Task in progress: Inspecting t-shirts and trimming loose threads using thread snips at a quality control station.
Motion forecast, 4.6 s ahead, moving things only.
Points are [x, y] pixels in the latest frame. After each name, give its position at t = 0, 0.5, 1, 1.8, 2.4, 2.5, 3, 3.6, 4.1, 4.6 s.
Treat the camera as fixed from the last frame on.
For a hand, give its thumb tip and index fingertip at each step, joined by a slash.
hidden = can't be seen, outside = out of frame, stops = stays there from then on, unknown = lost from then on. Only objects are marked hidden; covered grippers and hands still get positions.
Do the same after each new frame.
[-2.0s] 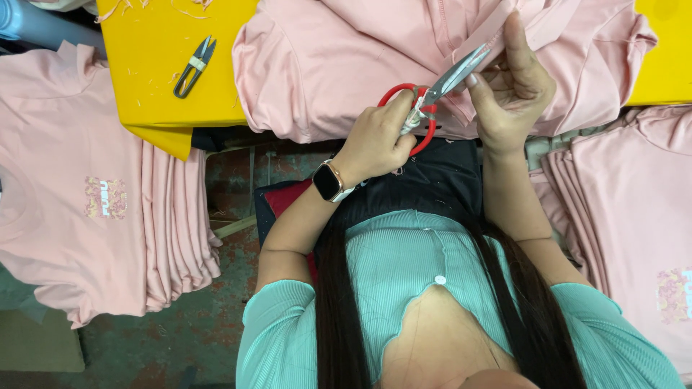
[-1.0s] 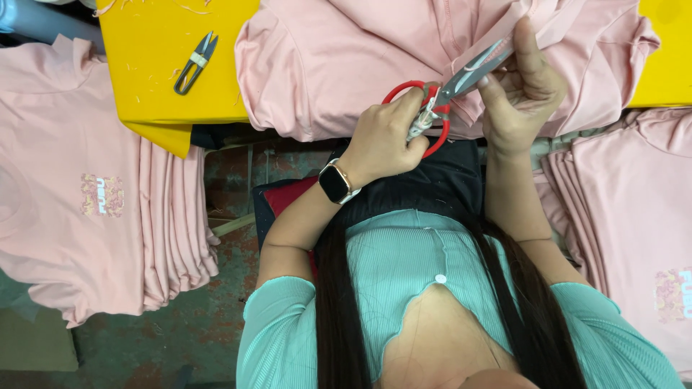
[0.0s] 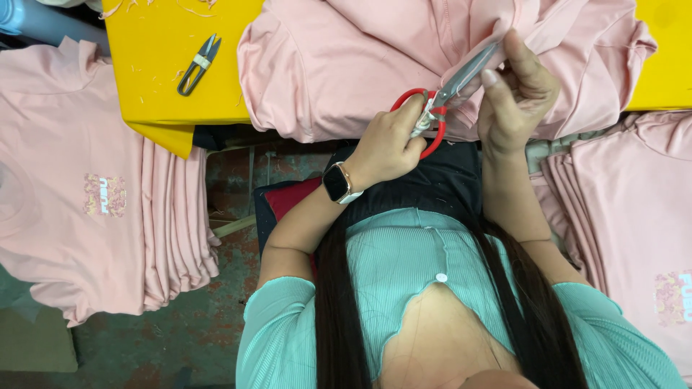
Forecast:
red-handled scissors: [440, 98] [443, 93] [444, 91] [438, 90] [438, 91] [440, 91] [441, 91] [441, 92] [446, 88] [447, 84]
right hand: [482, 71]/[514, 33] [472, 74]/[519, 27] [477, 73]/[523, 25] [485, 61]/[533, 10] [490, 60]/[527, 24] [485, 61]/[530, 18] [490, 63]/[526, 27] [489, 60]/[517, 24] [484, 65]/[518, 22] [474, 67]/[521, 15]

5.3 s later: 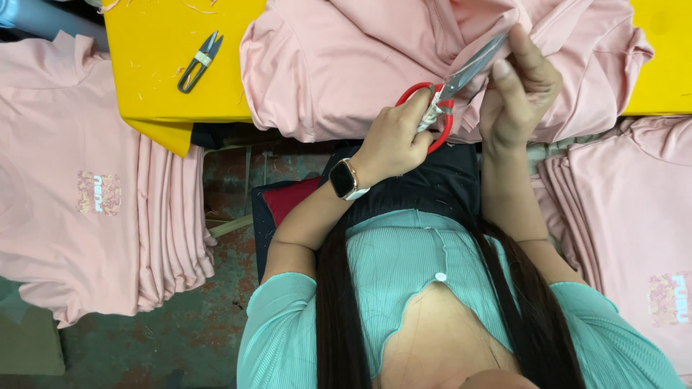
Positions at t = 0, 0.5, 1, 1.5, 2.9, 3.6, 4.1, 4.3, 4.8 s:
left hand: [419, 133]/[430, 108] [423, 128]/[434, 102] [423, 130]/[430, 103] [416, 129]/[425, 97] [419, 129]/[427, 101] [421, 130]/[428, 103] [419, 127]/[425, 103] [411, 131]/[420, 110] [415, 128]/[419, 95]
right hand: [499, 64]/[522, 27] [477, 68]/[525, 19] [479, 68]/[524, 22] [466, 72]/[519, 16] [466, 73]/[517, 12] [468, 70]/[513, 16] [467, 70]/[511, 15] [481, 56]/[504, 20] [461, 68]/[506, 12]

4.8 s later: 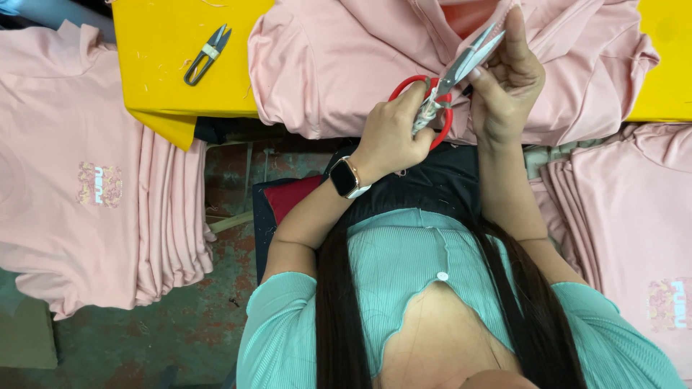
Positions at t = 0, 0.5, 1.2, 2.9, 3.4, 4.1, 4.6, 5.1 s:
red-handled scissors: [444, 85] [438, 90] [446, 86] [313, 41] [379, 75] [415, 103] [435, 101] [443, 102]
pink t-shirt: [447, 58] [444, 59] [446, 60] [447, 63] [449, 71] [460, 73] [456, 65] [456, 69]
left hand: [421, 127]/[426, 95] [414, 131]/[419, 99] [422, 129]/[426, 104] [366, 80]/[345, 61] [413, 106]/[399, 91] [419, 134]/[417, 110] [425, 129]/[421, 106] [426, 129]/[426, 107]

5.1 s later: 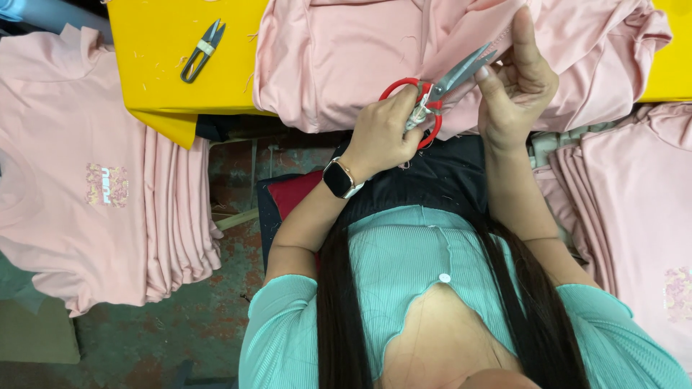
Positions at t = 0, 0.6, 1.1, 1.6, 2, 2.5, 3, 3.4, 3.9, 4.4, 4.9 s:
red-handled scissors: [436, 92] [437, 96] [441, 92] [447, 85] [452, 80] [449, 82] [450, 83] [462, 78] [456, 85] [462, 76] [469, 73]
left hand: [420, 120]/[419, 97] [414, 126]/[423, 104] [425, 122]/[431, 100] [438, 118]/[434, 99] [433, 117]/[434, 86] [432, 119]/[431, 91] [433, 118]/[435, 102] [435, 119]/[442, 89] [433, 122]/[440, 102] [437, 116]/[445, 85] [438, 117]/[448, 82]
right hand: [478, 65]/[526, 19] [491, 63]/[527, 27] [494, 64]/[528, 27] [484, 65]/[528, 15] [484, 60]/[532, 5] [486, 60]/[531, 10] [502, 51]/[532, 15] [489, 61]/[546, 6] [507, 53]/[542, 13] [492, 57]/[546, 3] [491, 62]/[556, 1]

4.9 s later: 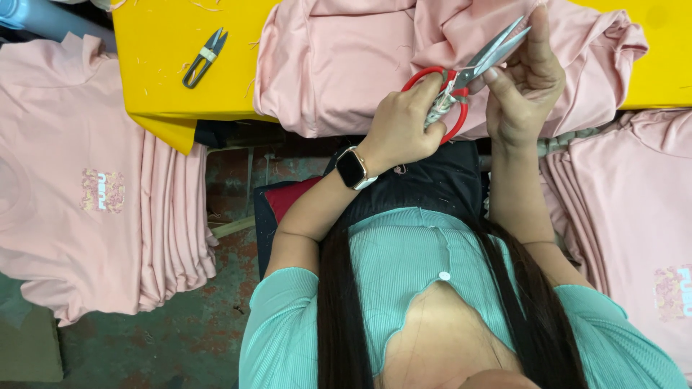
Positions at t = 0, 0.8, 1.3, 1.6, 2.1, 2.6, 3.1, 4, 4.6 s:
red-handled scissors: [462, 79] [457, 88] [462, 80] [463, 75] [451, 81] [461, 73] [468, 72] [461, 75] [469, 66]
right hand: [482, 69]/[540, 13] [500, 64]/[539, 27] [486, 66]/[545, 15] [474, 71]/[539, 13] [491, 54]/[540, 0] [491, 57]/[544, 1] [491, 60]/[550, 4] [504, 54]/[548, 7] [494, 56]/outside

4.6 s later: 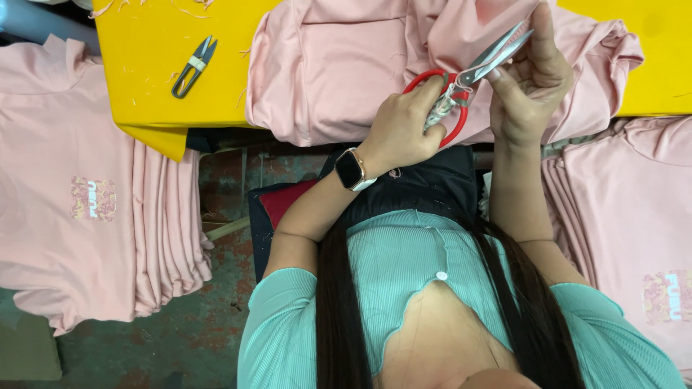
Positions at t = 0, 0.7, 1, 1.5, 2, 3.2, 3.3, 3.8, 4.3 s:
left hand: [435, 123]/[445, 92] [436, 120]/[445, 91] [431, 122]/[442, 101] [440, 117]/[443, 96] [446, 113]/[448, 84] [441, 113]/[444, 81] [440, 112]/[446, 79] [445, 109]/[450, 80] [449, 104]/[452, 83]
right hand: [490, 68]/[545, 12] [489, 62]/[545, 4] [507, 50]/[540, 10] [493, 61]/[543, 6] [490, 57]/[554, 4] [475, 64]/outside [473, 66]/[542, 2] stops

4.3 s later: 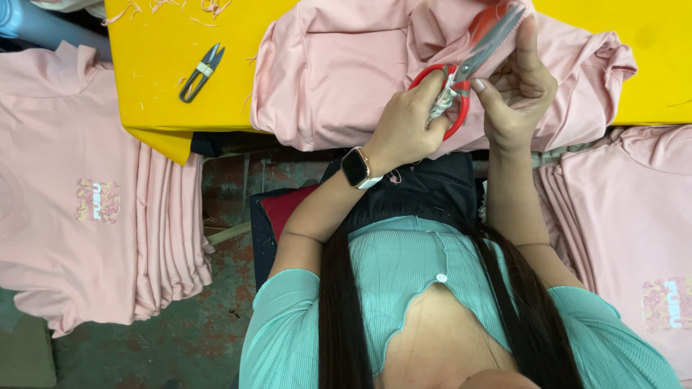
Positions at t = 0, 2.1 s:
red-handled scissors: [463, 72] [323, 64]
pink t-shirt: [442, 61] [441, 90]
left hand: [448, 110]/[451, 89] [376, 90]/[367, 47]
right hand: [471, 77]/[531, 22] [466, 55]/[449, 49]

